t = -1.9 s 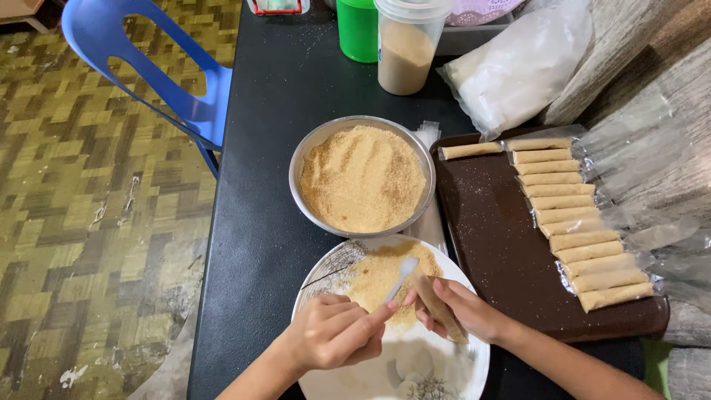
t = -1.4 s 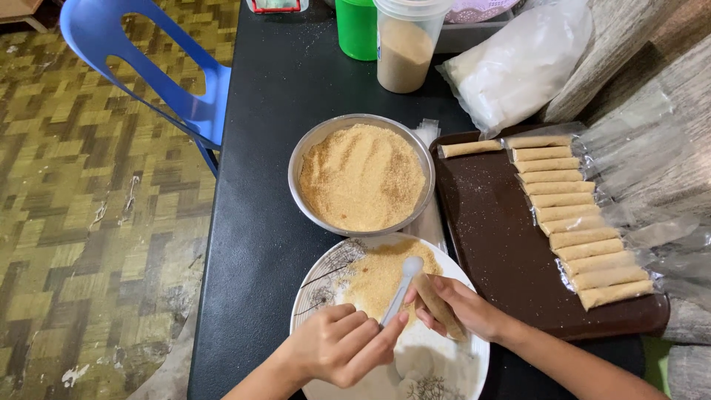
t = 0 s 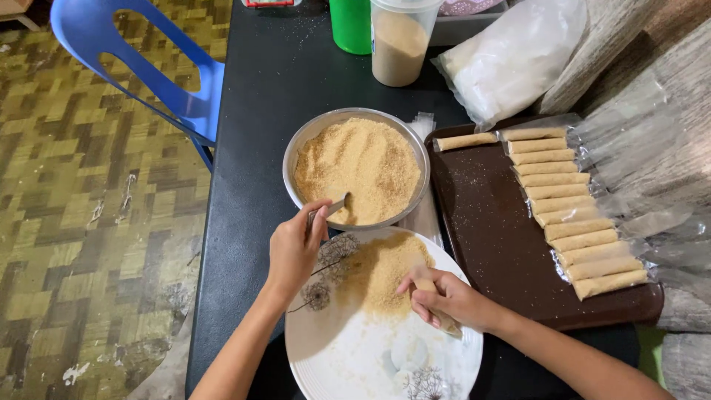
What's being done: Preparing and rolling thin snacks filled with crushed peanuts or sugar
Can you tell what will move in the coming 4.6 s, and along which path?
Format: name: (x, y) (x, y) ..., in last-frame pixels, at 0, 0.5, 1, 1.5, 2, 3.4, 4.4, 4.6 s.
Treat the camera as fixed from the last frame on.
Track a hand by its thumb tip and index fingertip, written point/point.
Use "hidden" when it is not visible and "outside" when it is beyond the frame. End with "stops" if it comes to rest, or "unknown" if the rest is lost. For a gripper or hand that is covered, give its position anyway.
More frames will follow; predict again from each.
small gray measuring spoon: (331, 209) (328, 214) (330, 224) (350, 242) (364, 261) (343, 237) (343, 249) (342, 250)
clear plastic tube filled with tan powder: (435, 302) (435, 302) (436, 301) (439, 297) (438, 297) (449, 302) (486, 312) (509, 288)
left hand: (323, 212)/(330, 205) (304, 207)/(327, 205) (304, 215)/(328, 216) (323, 236)/(345, 235) (344, 268)/(364, 258) (317, 240)/(337, 235) (328, 228)/(341, 241) (329, 228)/(343, 248)
right hand: (415, 295)/(399, 294) (417, 293)/(402, 293) (434, 274)/(403, 295) (436, 273)/(409, 293) (434, 273)/(409, 293) (439, 326)/(437, 317) (554, 247)/(518, 281) (599, 224)/(564, 261)

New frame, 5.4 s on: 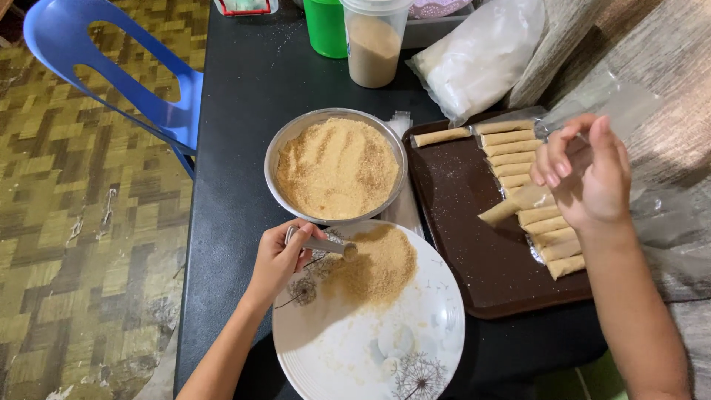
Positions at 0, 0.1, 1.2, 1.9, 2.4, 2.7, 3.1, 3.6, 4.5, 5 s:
small gray measuring spoon: (323, 244) (323, 245) (315, 217) (309, 215) (306, 213) (309, 226) (327, 254) (342, 267) (356, 287) (366, 293)
clear plastic tube filled with tan powder: (509, 207) (505, 210) (485, 261) stops
left hand: (309, 223)/(324, 242) (308, 224)/(324, 242) (297, 211)/(314, 211) (289, 211)/(301, 210) (283, 211)/(298, 211) (281, 216)/(298, 222) (300, 245)/(317, 264) (324, 273)/(338, 284) (355, 315)/(351, 315) (374, 327)/(356, 333)
right hand: (600, 122)/(567, 141) (603, 124)/(571, 144) (404, 249)/(382, 268) (407, 242)/(381, 265) (399, 278)/(392, 271) (399, 272)/(391, 269) (398, 262)/(384, 265) stops

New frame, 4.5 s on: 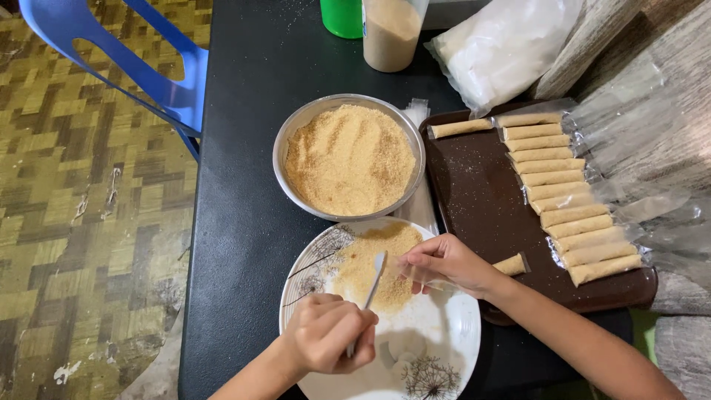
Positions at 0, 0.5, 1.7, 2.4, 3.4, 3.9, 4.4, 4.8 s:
small gray measuring spoon: (370, 294) (380, 301) (353, 277) (352, 272) (358, 274) (355, 274) (351, 266) (353, 265)
clear plastic tube filled with tan powder: (507, 267) (505, 268) (480, 279) (513, 239) (519, 239) (497, 194) (463, 143) (467, 143)
left hand: (369, 325)/(364, 323) (389, 339)/(368, 343) (348, 296)/(348, 302) (346, 290)/(347, 295) (357, 291)/(355, 296) (354, 290)/(352, 295) (348, 281)/(349, 286) (350, 279)/(350, 287)
right hand: (410, 262)/(396, 266) (408, 264)/(396, 268) (468, 247)/(446, 253) (611, 153)/(601, 144) (546, 251)/(531, 195) (511, 189)/(503, 184) (479, 147)/(472, 136) (481, 145)/(473, 130)

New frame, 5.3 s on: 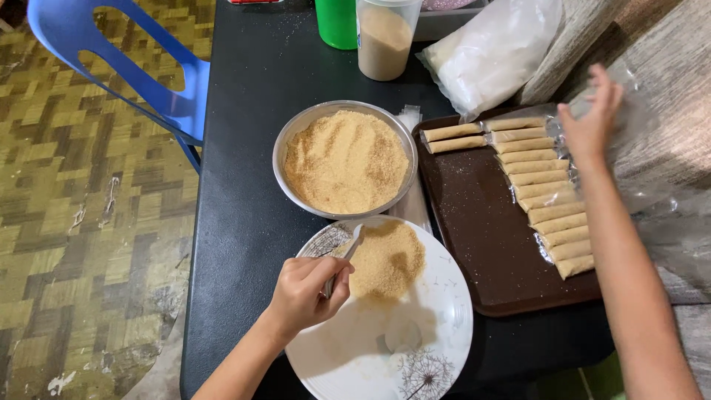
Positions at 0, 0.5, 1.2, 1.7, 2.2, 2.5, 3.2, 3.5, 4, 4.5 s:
small gray measuring spoon: (347, 253) (345, 252) (343, 251) (342, 264) (348, 279) (353, 287) (360, 298) (360, 293) stops
clear narrow plastic sleeve: hidden hidden hidden (491, 220) (427, 291) (435, 313) (438, 303) (435, 303) (418, 291) (406, 282)
left hand: (345, 270)/(346, 274) (343, 265)/(349, 269) (343, 265)/(346, 268) (333, 258)/(338, 277) (351, 251)/(354, 273) (361, 254)/(370, 258) (369, 271)/(377, 269) (368, 268)/(375, 262) (370, 267)/(367, 271) (364, 265)/(370, 269)
right hand: (561, 105)/(596, 64) (429, 200)/(421, 199) (423, 192)/(415, 198) (486, 221)/(491, 220) (407, 276)/(408, 283) (395, 273)/(391, 277) (405, 270)/(387, 283) (408, 269)/(382, 286) (400, 295)/(394, 300) (404, 297)/(393, 307)

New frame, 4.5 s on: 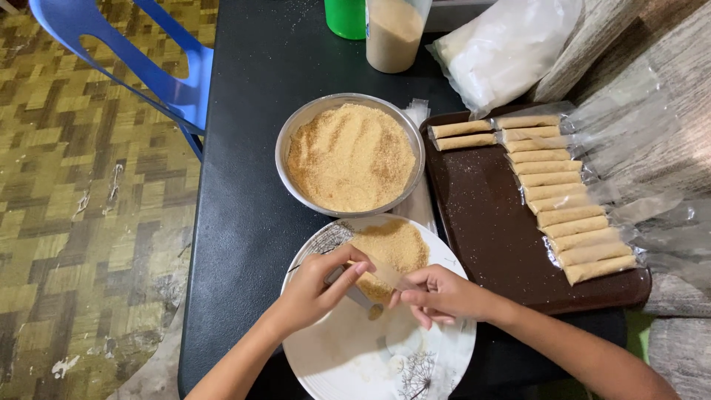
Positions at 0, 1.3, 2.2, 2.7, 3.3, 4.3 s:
small gray measuring spoon: (355, 293) (368, 304) (328, 260) (300, 153) (327, 127) (298, 172)
left hand: (364, 267)/(370, 272) (378, 288)/(386, 290) (317, 230)/(321, 245) (294, 157)/(298, 146) (327, 135)/(328, 133) (301, 175)/(299, 174)
right hand: (405, 300)/(392, 309) (395, 305)/(386, 303) (399, 286)/(393, 291) (401, 286)/(391, 285) (402, 289)/(392, 282) (396, 289)/(392, 287)

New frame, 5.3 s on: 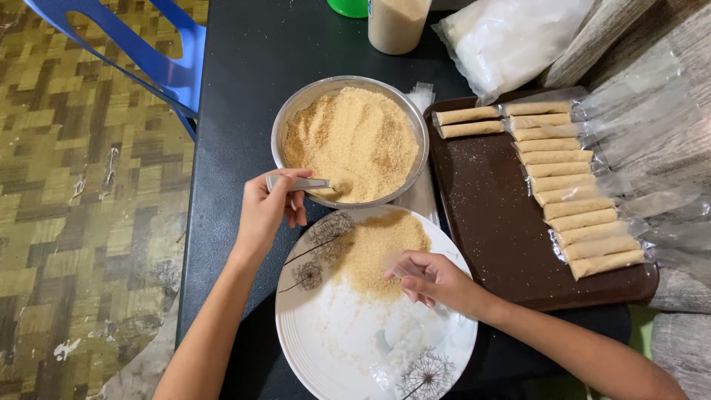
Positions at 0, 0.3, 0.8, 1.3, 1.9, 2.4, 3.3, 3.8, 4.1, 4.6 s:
small gray measuring spoon: (309, 183) (304, 186) (331, 230) (344, 249) (358, 271) (375, 279) (350, 244) (356, 233) (353, 229) (347, 237)
left hand: (292, 178)/(311, 174) (285, 178)/(307, 177) (317, 216)/(337, 221) (333, 240)/(350, 247) (351, 282)/(361, 277) (377, 318)/(373, 297) (351, 232)/(359, 241) (352, 223)/(362, 226) (344, 214)/(358, 220) (333, 222)/(349, 227)

